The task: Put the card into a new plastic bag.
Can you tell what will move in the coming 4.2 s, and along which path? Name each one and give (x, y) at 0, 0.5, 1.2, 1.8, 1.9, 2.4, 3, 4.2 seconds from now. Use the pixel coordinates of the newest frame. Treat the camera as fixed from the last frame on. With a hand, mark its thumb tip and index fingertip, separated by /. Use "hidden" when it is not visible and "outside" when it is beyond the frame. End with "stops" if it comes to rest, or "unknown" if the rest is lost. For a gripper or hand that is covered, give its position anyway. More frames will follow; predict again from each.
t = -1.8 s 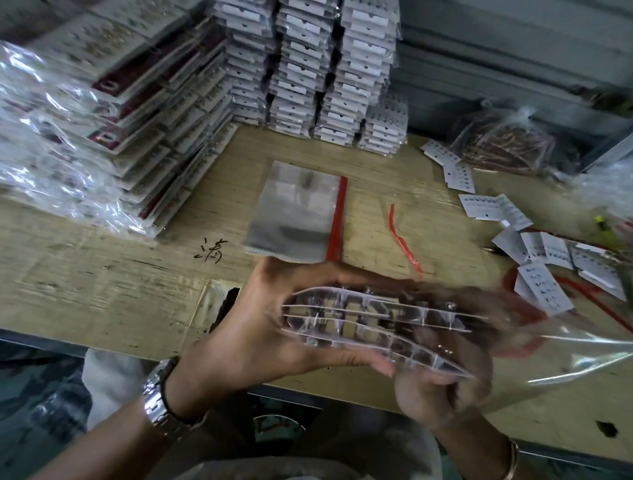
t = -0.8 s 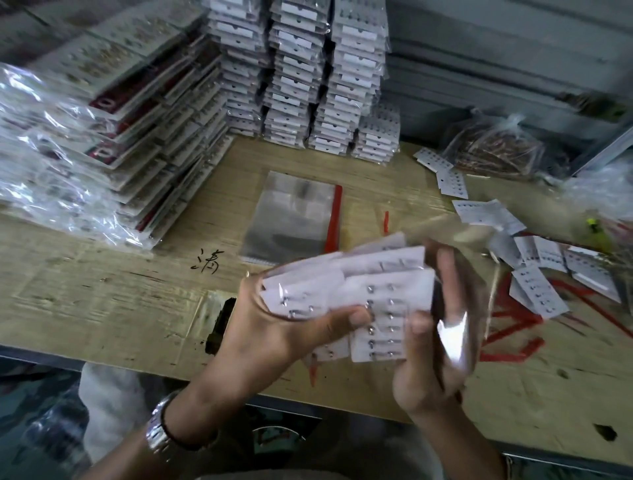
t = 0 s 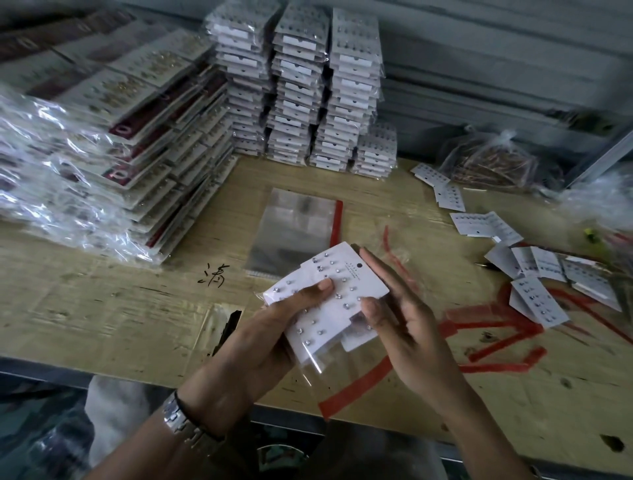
clear red-striped bag with earring cards: (336, 312) (337, 311) (329, 304) (324, 308) (324, 304) (324, 293) (315, 293) (316, 306)
left hand: (336, 285)/(347, 281) (329, 287)/(350, 289) (317, 279)/(339, 284) (314, 289)/(338, 289) (314, 285)/(337, 288) (304, 278)/(330, 275) (300, 272)/(325, 274) (307, 296)/(321, 290)
right hand: (358, 300)/(359, 252) (359, 302)/(355, 251) (351, 286)/(347, 254) (341, 290)/(351, 250) (341, 288)/(354, 245) (350, 285)/(353, 241) (332, 285)/(334, 249) (329, 295)/(323, 247)

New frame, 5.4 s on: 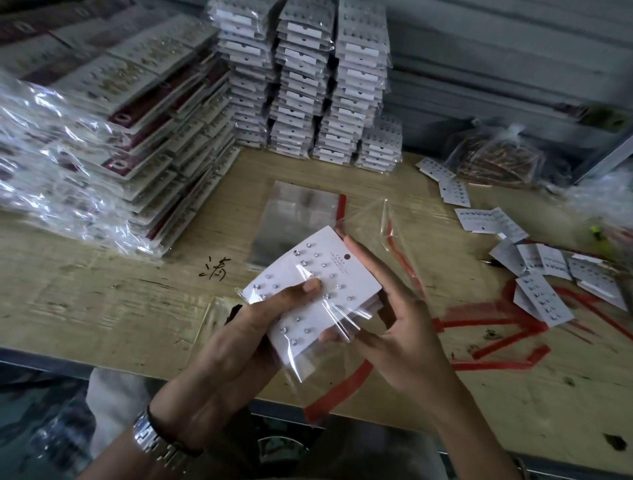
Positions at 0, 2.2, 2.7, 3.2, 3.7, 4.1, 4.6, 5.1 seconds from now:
clear red-striped bag with earring cards: (324, 302) (337, 307) (342, 297) (350, 291) (331, 249) (306, 247) (296, 247) (294, 249)
white earring card: (508, 225) (508, 225) (508, 225) (508, 225) (508, 225) (508, 225) (470, 207) (394, 247)
left hand: (322, 290)/(334, 278) (344, 352)/(345, 281) (370, 319)/(350, 262) (373, 306)/(354, 274) (309, 235)/(321, 248) (284, 233)/(302, 239) (272, 238)/(296, 250) (269, 239)/(295, 247)
right hand: (324, 326)/(346, 245) (379, 306)/(387, 301) (373, 294)/(376, 294) (366, 291)/(376, 278) (476, 225)/(468, 212) (478, 223)/(473, 222) (485, 207)/(490, 207) (418, 261)/(417, 262)

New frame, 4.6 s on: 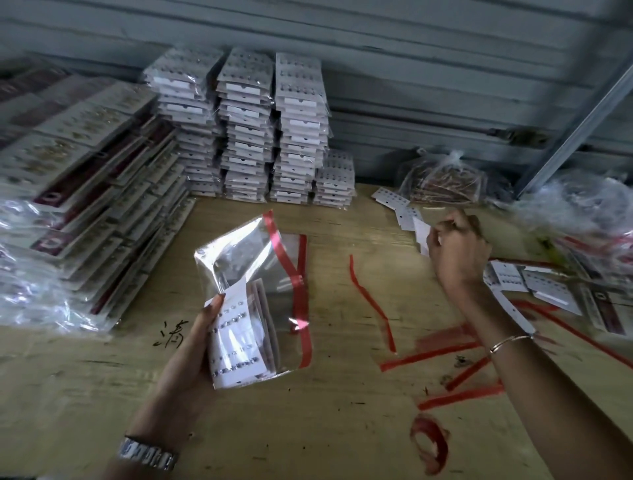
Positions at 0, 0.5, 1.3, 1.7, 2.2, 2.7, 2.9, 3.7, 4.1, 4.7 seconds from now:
white earring card: (423, 236) (357, 284) (352, 301) stops
white earring card: (431, 246) (431, 246) (429, 245) (424, 242) (394, 273) (394, 268) (393, 269) (350, 299) stops
right hand: (437, 234)/(440, 234) (381, 296)/(380, 296) (452, 250)/(445, 243) (436, 241)/(436, 242) (405, 257)/(404, 265) (386, 277)/(397, 271) (385, 284)/(396, 266) (349, 319)/(346, 265) (357, 279)/(357, 256) (393, 228)/(410, 217)

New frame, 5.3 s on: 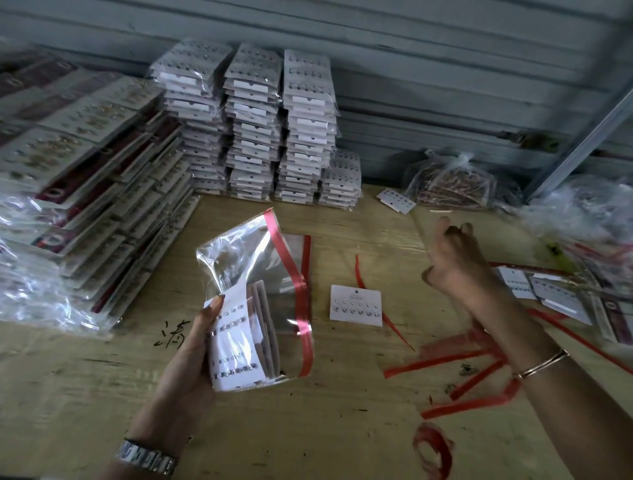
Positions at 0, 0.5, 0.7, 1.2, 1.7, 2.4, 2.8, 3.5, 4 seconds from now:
white earring card: (408, 251) (402, 283) (415, 287) (378, 283) (357, 303) stops
white earring card: (396, 201) (396, 201) (396, 201) (396, 201) (396, 201) (396, 201) (390, 197) (408, 206) (408, 204)
left hand: (219, 301)/(252, 309) (225, 303)/(259, 305) (222, 302)/(256, 304) (205, 304)/(254, 303) (228, 297)/(268, 301) (214, 301)/(248, 303) (223, 301)/(249, 310) (221, 303)/(252, 310) (218, 302)/(251, 311)
right hand: (430, 276)/(439, 233) (396, 299)/(397, 256) (409, 300)/(406, 266) (376, 309)/(379, 257) (356, 322)/(358, 267) (382, 240)/(390, 218) (391, 218)/(400, 201) (400, 225)/(409, 205) (394, 213)/(423, 199)

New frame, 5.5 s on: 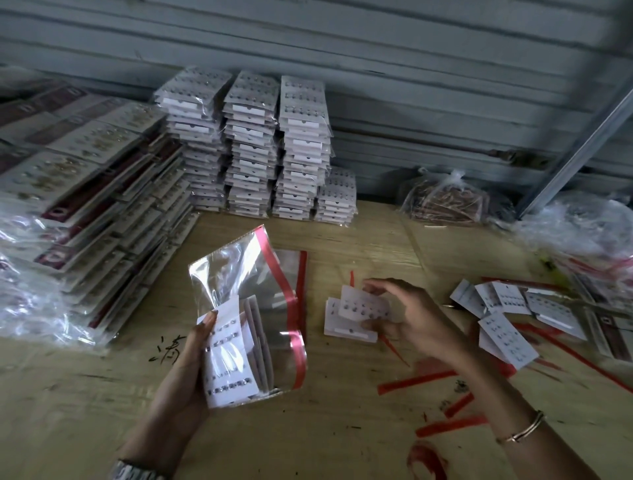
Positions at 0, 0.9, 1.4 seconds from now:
white earring card: (345, 323) (334, 306) (354, 315)
white earring card: (364, 306) (352, 330) (352, 333)
right hand: (364, 326)/(362, 282) (347, 325)/(346, 301) (346, 329)/(347, 292)

